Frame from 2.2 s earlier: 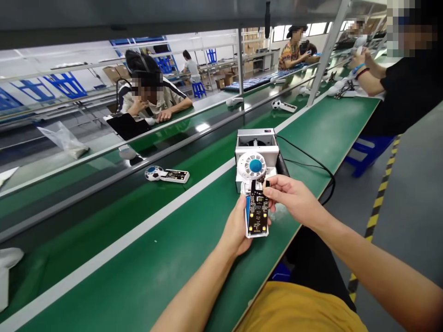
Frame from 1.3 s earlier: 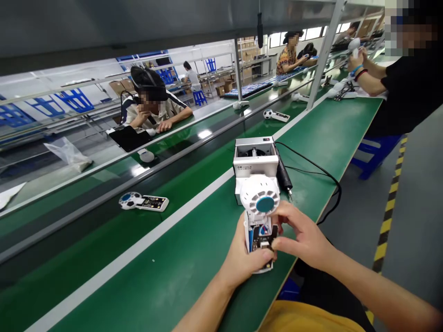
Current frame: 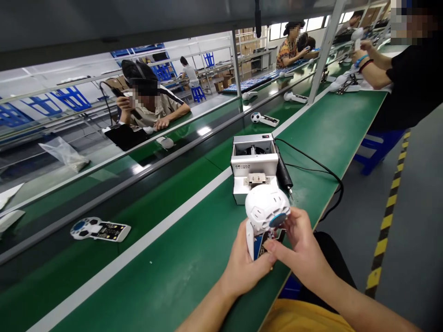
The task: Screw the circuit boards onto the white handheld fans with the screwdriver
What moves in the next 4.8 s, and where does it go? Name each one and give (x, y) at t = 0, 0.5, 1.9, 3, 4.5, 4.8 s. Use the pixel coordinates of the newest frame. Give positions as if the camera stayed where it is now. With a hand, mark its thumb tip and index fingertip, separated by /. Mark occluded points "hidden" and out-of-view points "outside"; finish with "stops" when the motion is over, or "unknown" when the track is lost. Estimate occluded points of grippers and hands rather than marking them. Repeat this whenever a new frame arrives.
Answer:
white handheld fan with circuit board: (265, 226) (268, 225) (261, 206) (241, 229) (246, 229) (246, 230)
black electric screwdriver: (284, 174) (284, 174) (284, 174) (284, 174) hidden (333, 187)
left hand: (277, 250)/(264, 217) (282, 254)/(268, 219) (275, 241)/(265, 221) (239, 238)/(240, 238) (230, 241)/(230, 230) (234, 252)/(231, 232)
right hand: (267, 239)/(271, 217) (260, 239)/(257, 225) (263, 205)/(258, 204) (289, 168)/(292, 164) unknown

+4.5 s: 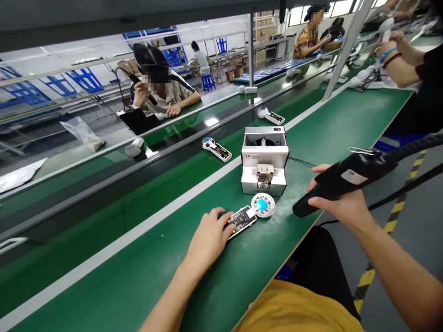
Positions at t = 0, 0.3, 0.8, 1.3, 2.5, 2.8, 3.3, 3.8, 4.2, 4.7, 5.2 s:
white handheld fan with circuit board: (249, 215) (249, 216) (269, 211) (270, 211) (271, 211) (270, 211) (265, 213) (267, 213) (274, 210) stops
black electric screwdriver: hidden (340, 181) (355, 136) (318, 125) (323, 144) (323, 132) (325, 174) (323, 174) (319, 132) (318, 144) (312, 132)
left hand: (233, 224)/(234, 214) (237, 234)/(235, 217) (253, 224)/(257, 212) (255, 225)/(258, 214) (255, 226)/(257, 214) (255, 225)/(258, 214) (255, 224)/(257, 213) (254, 228)/(257, 212) (248, 226)/(249, 214) (250, 227)/(247, 203) (250, 227)/(247, 202)

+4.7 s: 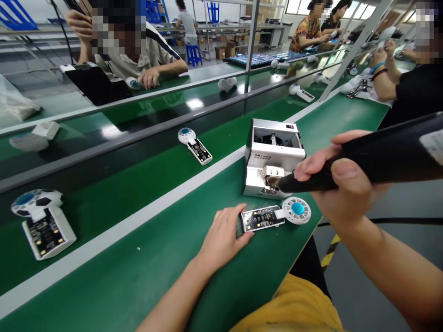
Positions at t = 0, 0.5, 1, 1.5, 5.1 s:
white handheld fan with circuit board: (276, 216) (277, 219) (262, 224) (271, 221) (62, 185)
black electric screwdriver: (374, 159) (365, 142) (299, 176) (350, 159) hidden
left hand: (247, 233)/(246, 207) (247, 233)/(246, 206) (251, 233)/(247, 205) (249, 233)/(247, 205) (109, 195)/(97, 191)
right hand: (328, 159)/(336, 142) (303, 162)/(304, 148) (256, 194)/(261, 178) (289, 174)/(292, 157) unknown

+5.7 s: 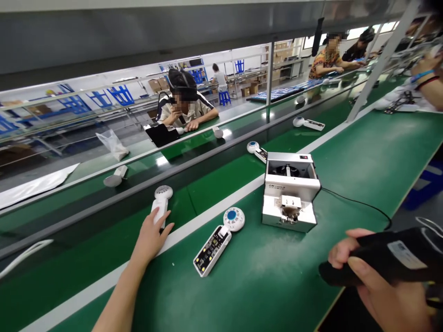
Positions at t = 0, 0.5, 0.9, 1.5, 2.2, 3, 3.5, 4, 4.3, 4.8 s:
white handheld fan with circuit board: (161, 206) (154, 218) (154, 218) (154, 218) (154, 218) hidden hidden hidden hidden hidden
white handheld fan with circuit board: (220, 239) (231, 240) (270, 260) (293, 248) (290, 248) (292, 247) (288, 249) (285, 249) (294, 246) (287, 248)
black electric screwdriver: hidden (390, 257) (400, 194) (359, 182) (343, 208) (355, 185) (366, 230) (358, 234) (357, 185) (320, 207)
left hand: (168, 222)/(167, 212) (224, 262)/(220, 241) (252, 274)/(255, 251) (282, 267)/(282, 241) (284, 266)/(280, 245) (283, 267)/(281, 243) (284, 267)/(281, 244) (280, 273)/(277, 239) (268, 262)/(267, 243) (273, 262)/(270, 241)

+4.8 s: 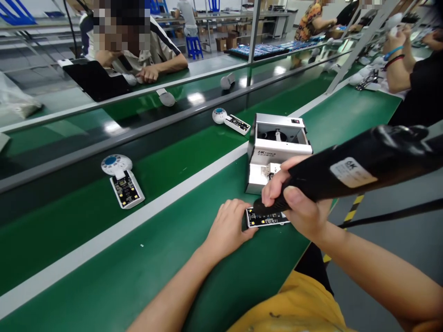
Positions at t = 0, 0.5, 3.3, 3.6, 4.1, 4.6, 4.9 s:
white handheld fan with circuit board: (274, 217) (277, 215) (81, 225) (55, 206) (6, 229) stops
white handheld fan with circuit board: (230, 121) (230, 121) (230, 121) (230, 121) (97, 177) (232, 209) (268, 218)
black electric screwdriver: (339, 171) (287, 165) hidden (329, 214) (332, 204) (354, 195) outside
left hand: (252, 227)/(251, 209) (254, 228)/(251, 207) (108, 225)/(127, 219) (76, 214)/(104, 209) (145, 178)/(117, 177) unknown
right hand: (285, 190)/(287, 168) (243, 190)/(251, 176) unknown

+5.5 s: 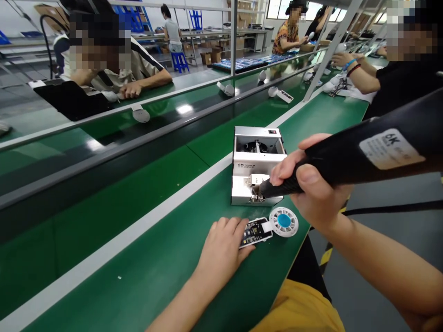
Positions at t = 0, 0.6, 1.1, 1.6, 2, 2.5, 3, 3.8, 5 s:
white handheld fan with circuit board: (264, 229) (264, 231) (262, 230) (266, 229) (262, 230) (262, 231) (270, 227) (266, 229) (253, 230)
black electric screwdriver: (360, 155) (332, 185) (308, 182) (338, 167) (341, 217) (338, 227) (338, 162) (285, 186) (316, 215)
left hand: (250, 247)/(249, 220) (251, 245)/(250, 223) (252, 247)/(250, 225) (251, 245)/(250, 224) (252, 246)/(250, 225) (254, 247)/(250, 225) (241, 243)/(242, 224) (247, 241)/(243, 224) (249, 242)/(246, 225)
right hand: (296, 165)/(301, 148) (287, 202)/(286, 183) (265, 201)/(267, 188) (291, 169)/(303, 153) (306, 224)/(302, 197) (294, 247)/(293, 218) (293, 163)/(303, 150) (244, 205)/(247, 189) (268, 237)/(267, 208)

